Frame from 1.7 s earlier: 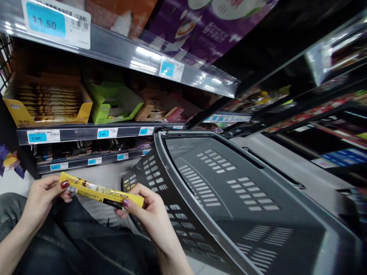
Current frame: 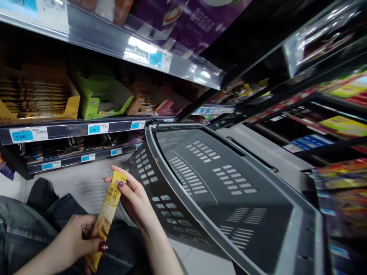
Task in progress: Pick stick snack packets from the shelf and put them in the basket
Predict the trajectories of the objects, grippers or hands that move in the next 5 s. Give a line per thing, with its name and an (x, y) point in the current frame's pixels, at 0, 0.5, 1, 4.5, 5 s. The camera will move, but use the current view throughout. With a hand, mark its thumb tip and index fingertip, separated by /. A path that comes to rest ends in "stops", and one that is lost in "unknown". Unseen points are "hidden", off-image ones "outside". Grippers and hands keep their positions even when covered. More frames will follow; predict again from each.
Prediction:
left hand: (108, 247)/(102, 242) (99, 232)/(115, 253) (102, 240)/(114, 261) unknown
right hand: (118, 180)/(112, 167) (118, 183)/(119, 182) (117, 187)/(104, 189) (32, 76)/(32, 78) (49, 92)/(49, 95)

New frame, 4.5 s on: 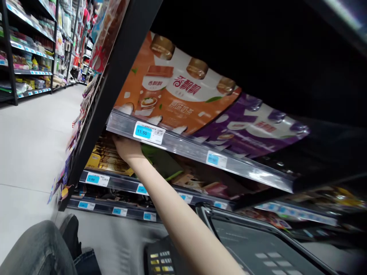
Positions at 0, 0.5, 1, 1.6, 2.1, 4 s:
yellow stick snack packet: hidden (118, 153) (139, 270) outside (147, 268) outside
right hand: (117, 140)/(112, 138) (129, 157)/(125, 156) (148, 272)/(145, 268) (175, 271)/(163, 266) outside outside

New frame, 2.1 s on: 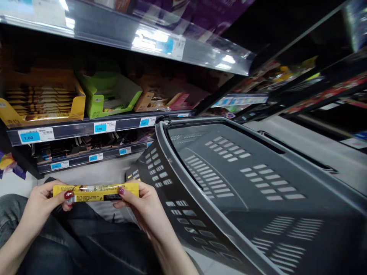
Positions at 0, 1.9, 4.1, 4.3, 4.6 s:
yellow stick snack packet: (96, 192) (128, 203) hidden hidden hidden
left hand: (71, 190)/(71, 192) (102, 211)/(99, 224) unknown
right hand: (117, 188)/(119, 191) (146, 175)/(151, 191) (53, 95)/(52, 97) (51, 93)/(52, 96) (59, 84)/(58, 87)

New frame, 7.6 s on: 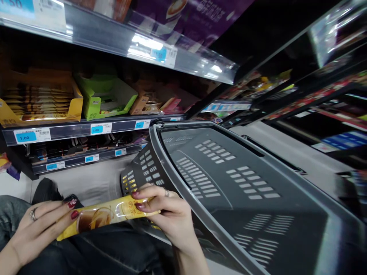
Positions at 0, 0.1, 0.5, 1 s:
yellow stick snack packet: (107, 214) (107, 214) (112, 211) (111, 230)
right hand: (138, 205)/(141, 212) (138, 205)/(140, 210) (129, 181)/(127, 182) (111, 184)/(111, 189)

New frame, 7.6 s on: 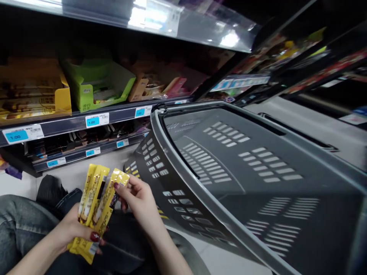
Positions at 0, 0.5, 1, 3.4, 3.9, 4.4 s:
bunch of yellow stick snack packets: (89, 210) (51, 182) (48, 183) (65, 192) (73, 195) (83, 208)
yellow stick snack packet: (106, 208) (99, 186) (97, 189) hidden hidden hidden
left hand: (101, 240)/(102, 215) (69, 197)/(67, 180) (69, 193)/(65, 179) (78, 204)/(81, 195) (81, 202)/(86, 193) (87, 210)/(93, 212)
right hand: (113, 182)/(115, 187) (111, 191)/(115, 181) (113, 182)/(110, 182) unknown

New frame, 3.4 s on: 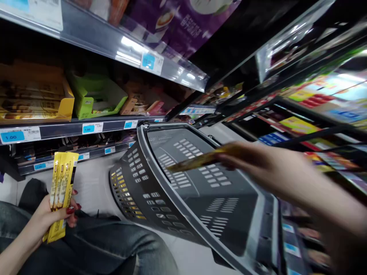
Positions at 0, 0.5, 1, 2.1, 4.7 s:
bunch of yellow stick snack packets: (61, 194) (68, 198) (78, 209) (37, 185) (104, 138)
yellow stick snack packet: hidden hidden hidden (89, 191) (155, 158)
left hand: (75, 206)/(76, 198) (77, 204)/(80, 195) (82, 211)/(87, 213) (59, 193)/(54, 183) (130, 171)/(117, 155)

